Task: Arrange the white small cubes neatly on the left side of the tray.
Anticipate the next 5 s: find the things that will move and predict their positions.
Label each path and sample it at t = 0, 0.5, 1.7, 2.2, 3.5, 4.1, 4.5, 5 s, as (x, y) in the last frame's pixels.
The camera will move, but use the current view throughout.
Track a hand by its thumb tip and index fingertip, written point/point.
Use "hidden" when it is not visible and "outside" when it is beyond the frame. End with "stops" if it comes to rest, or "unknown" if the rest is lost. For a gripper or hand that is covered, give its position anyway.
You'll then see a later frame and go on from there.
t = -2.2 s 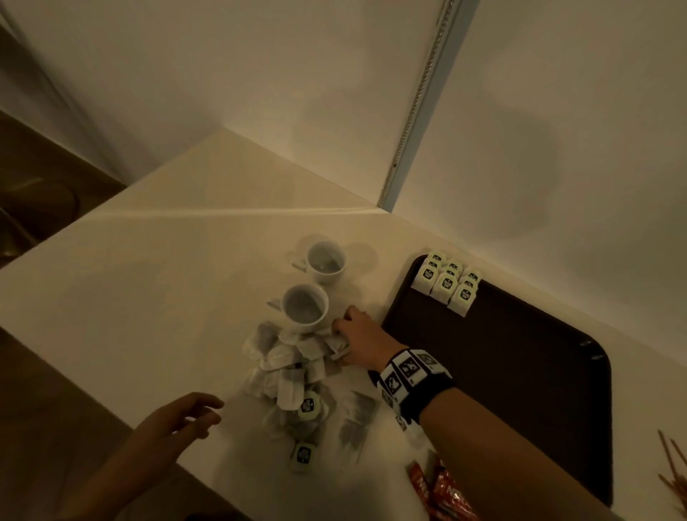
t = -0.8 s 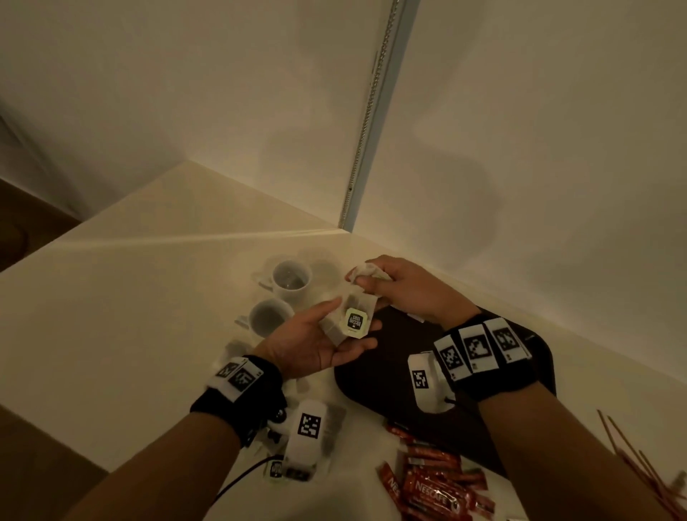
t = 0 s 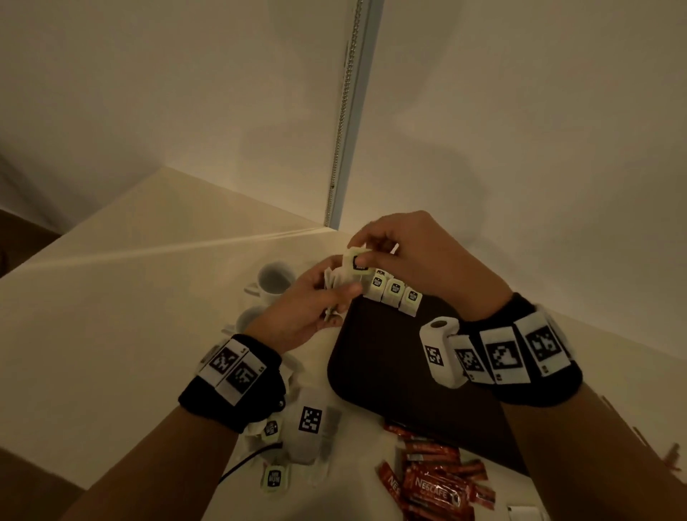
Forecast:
white tea bag with green tag: (355, 264) (372, 241) (375, 246) (386, 294) (378, 282) stops
white tea bag with green tag: (333, 281) (343, 271) (348, 261) (318, 285) (347, 281) (369, 257) (375, 235) (393, 231)
white tea bag with green tag: hidden hidden hidden hidden hidden (336, 259) (349, 235) (353, 232)
left hand: (367, 289)/(362, 267) (374, 274)/(370, 270) (381, 265)/(379, 237) (314, 255)/(327, 254) (338, 244)/(368, 266) (359, 261)/(358, 261) (383, 243)/(378, 223) (383, 226)/(385, 230)
right hand: (354, 260)/(349, 247) (366, 229)/(364, 222) (372, 230)/(369, 222) (390, 284)/(387, 278) (350, 268)/(353, 260) (365, 266)/(364, 255) (381, 236)/(385, 230) (389, 223)/(392, 216)

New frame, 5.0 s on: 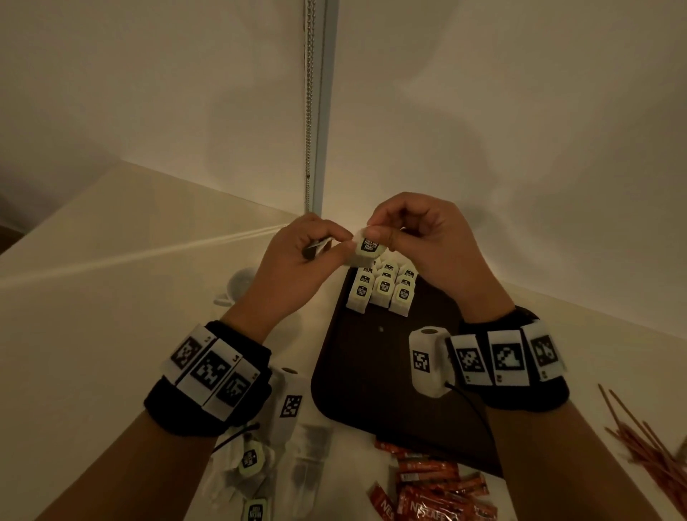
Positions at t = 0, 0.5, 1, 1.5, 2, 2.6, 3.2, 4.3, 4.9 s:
white tea bag with green tag: (366, 249) (369, 246) (373, 252) (377, 323) (379, 302) stops
white tea bag with green tag: (320, 247) (336, 262) (339, 263) (294, 283) (295, 286) (327, 274) (344, 232) (401, 319) (398, 310)
left hand: (356, 238)/(359, 242) (376, 269)/(383, 246) (373, 270)/(379, 250) (293, 252)/(320, 260) (273, 247)/(326, 259) (313, 224)/(354, 239) (346, 251)/(339, 218) (212, 443)/(219, 404) (141, 496)/(156, 481)
right hand: (365, 232)/(367, 223) (362, 221)/(365, 215) (368, 231)/(371, 224) (382, 311)/(377, 306) (385, 291)/(385, 288) (327, 257)/(327, 252) (367, 225)/(365, 221) (410, 309)/(408, 306) (395, 292)/(401, 285)

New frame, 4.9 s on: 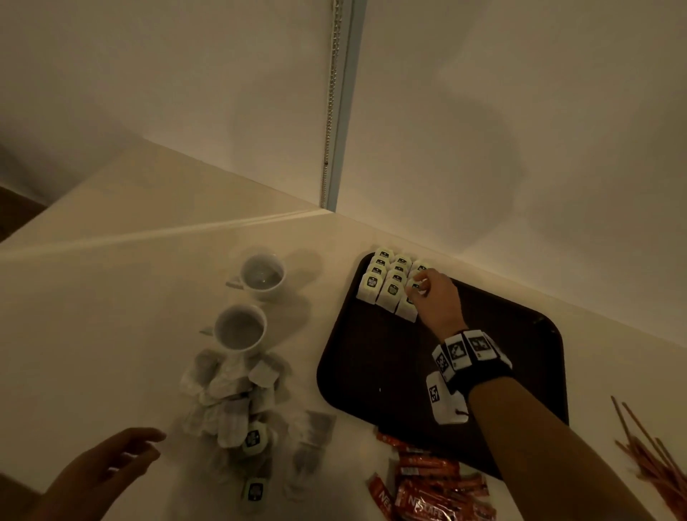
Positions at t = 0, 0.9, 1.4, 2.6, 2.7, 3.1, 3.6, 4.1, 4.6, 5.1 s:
white tea bag with green tag: hidden hidden hidden (356, 342) (365, 330) (385, 308) (389, 276) (401, 277) (401, 272) (362, 318)
white tea bag with green tag: hidden hidden hidden (314, 337) (319, 321) (332, 308) (349, 278) (362, 271) (355, 274) (293, 281)
white tea bag with green tag: hidden hidden hidden (265, 351) (279, 336) hidden hidden hidden hidden hidden
left hand: (147, 465)/(161, 452) outside (157, 454)/(172, 441) (273, 346)/(268, 348) (290, 325)/(288, 322) (334, 290)/(353, 291) (401, 295)/(396, 278) (417, 281)/(407, 287) (399, 292)/(396, 283) (271, 237)/(316, 273)
right hand: (407, 287)/(413, 280) (263, 396)/(257, 385) (275, 388)/(276, 367) (318, 352)/(324, 339) (325, 337)/(336, 324) (366, 299)/(370, 296) (397, 263)/(392, 263) (404, 249)/(406, 246) (409, 248)/(414, 247) (373, 308)/(370, 304)

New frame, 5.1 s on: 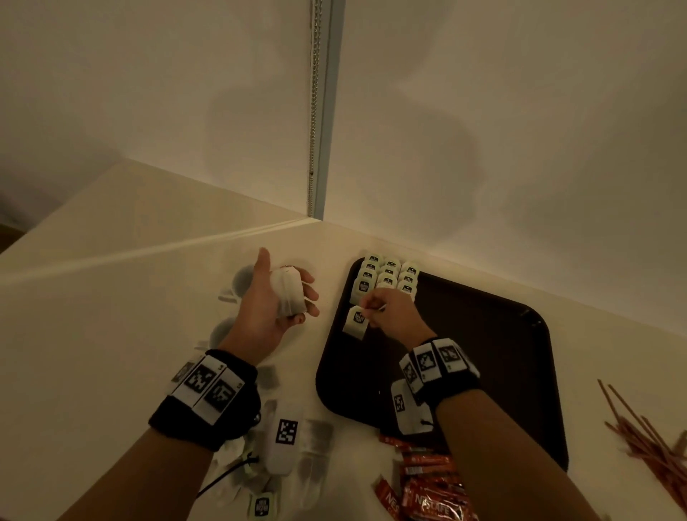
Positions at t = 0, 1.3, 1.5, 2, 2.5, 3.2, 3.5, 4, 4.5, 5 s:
white tea bag with green tag: (356, 322) (359, 301) stops
white tea bag with green tag: (288, 290) (331, 284) (340, 279) (365, 275) (362, 256) (385, 265) (382, 324) (380, 308) stops
white tea bag with green tag: hidden (319, 294) (328, 290) (330, 290) (335, 262) (327, 286) (321, 276) (320, 280) (340, 265) (358, 245)
left hand: (264, 248)/(310, 281) (327, 263)/(346, 273) (336, 268)/(350, 269) (337, 267)/(365, 270) (372, 264)/(367, 252) (335, 269)/(337, 269) (318, 261)/(322, 260) (304, 256)/(323, 261) (354, 269)/(360, 261) (370, 247)/(370, 228)
right hand: (367, 312)/(364, 308) (342, 264)/(337, 257) (354, 262)/(344, 255) (372, 258)/(365, 242) (359, 240)/(357, 235) (390, 251)/(390, 248) (389, 314)/(385, 310) (388, 295)/(386, 296) (341, 250)/(341, 250) (352, 217)/(353, 221)

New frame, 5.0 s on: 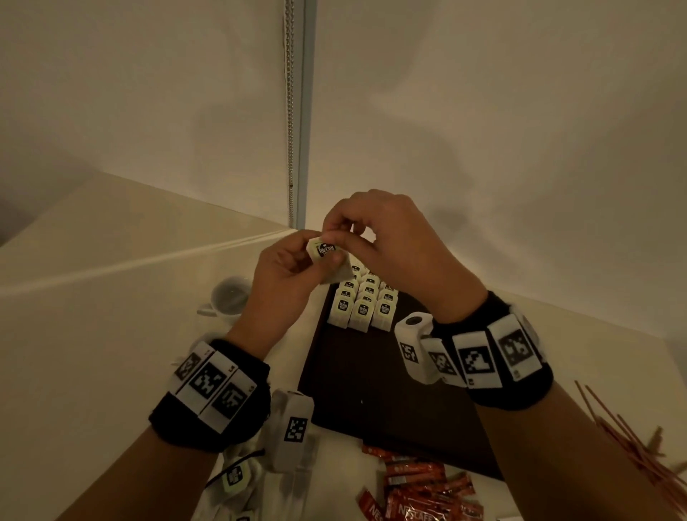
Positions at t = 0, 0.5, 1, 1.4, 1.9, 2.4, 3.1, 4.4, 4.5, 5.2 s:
white tea bag with green tag: (328, 257) (335, 244) (352, 252) (372, 275) (382, 333) (382, 321) stops
white tea bag with green tag: hidden hidden hidden hidden hidden hidden hidden (303, 350) (313, 346) (321, 331)
white tea bag with green tag: hidden hidden hidden hidden hidden hidden hidden (295, 379) (290, 372) (307, 352)
left hand: (344, 258)/(342, 240) (359, 269)/(343, 217) (365, 275)/(365, 253) (353, 309)/(355, 276) (196, 440)/(209, 431) (150, 496)/(164, 484) outside (275, 337)/(319, 332) (271, 331)/(313, 329) (302, 301)/(344, 310)
right hand: (324, 229)/(325, 233) (337, 220)/(337, 223) (360, 225)/(347, 222) (383, 254)/(376, 254) (392, 320)/(388, 319) (391, 304)/(391, 303) outside/(272, 437) (297, 343)/(300, 334) (309, 337)/(310, 331) (320, 330)/(320, 304)

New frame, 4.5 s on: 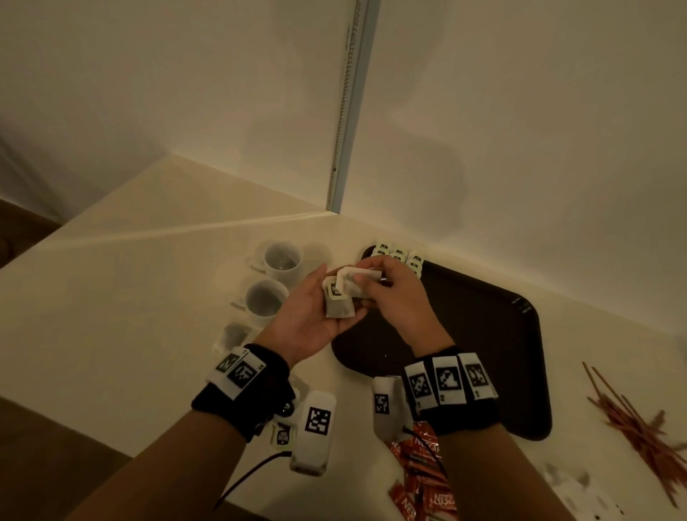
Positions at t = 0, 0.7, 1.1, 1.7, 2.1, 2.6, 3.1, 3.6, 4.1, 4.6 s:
white tea bag with green tag: (359, 279) (367, 266) (383, 247) (395, 253) (399, 249) (394, 250) (382, 280) (369, 288) (372, 267) (372, 267)
white tea bag with green tag: (338, 300) (354, 284) (343, 237) (369, 250) (374, 255) (370, 258) (328, 261) (322, 252) (346, 230) (366, 218)
left hand: (325, 266)/(358, 268) (353, 242)/(384, 254) (374, 226)/(372, 230) (404, 262)/(407, 251) (413, 273)/(420, 252) (407, 266)/(408, 258) (335, 255)/(338, 251) (307, 227)/(332, 240) (355, 232)/(359, 224) (358, 217)/(362, 213)
right hand: (355, 274)/(357, 268) (366, 266)/(367, 246) (388, 230)/(383, 226) (398, 231)/(395, 232) (404, 225)/(400, 228) (399, 232)/(396, 232) (389, 266)/(386, 264) (378, 277)/(377, 276) (352, 220)/(350, 218) (372, 206)/(369, 201)

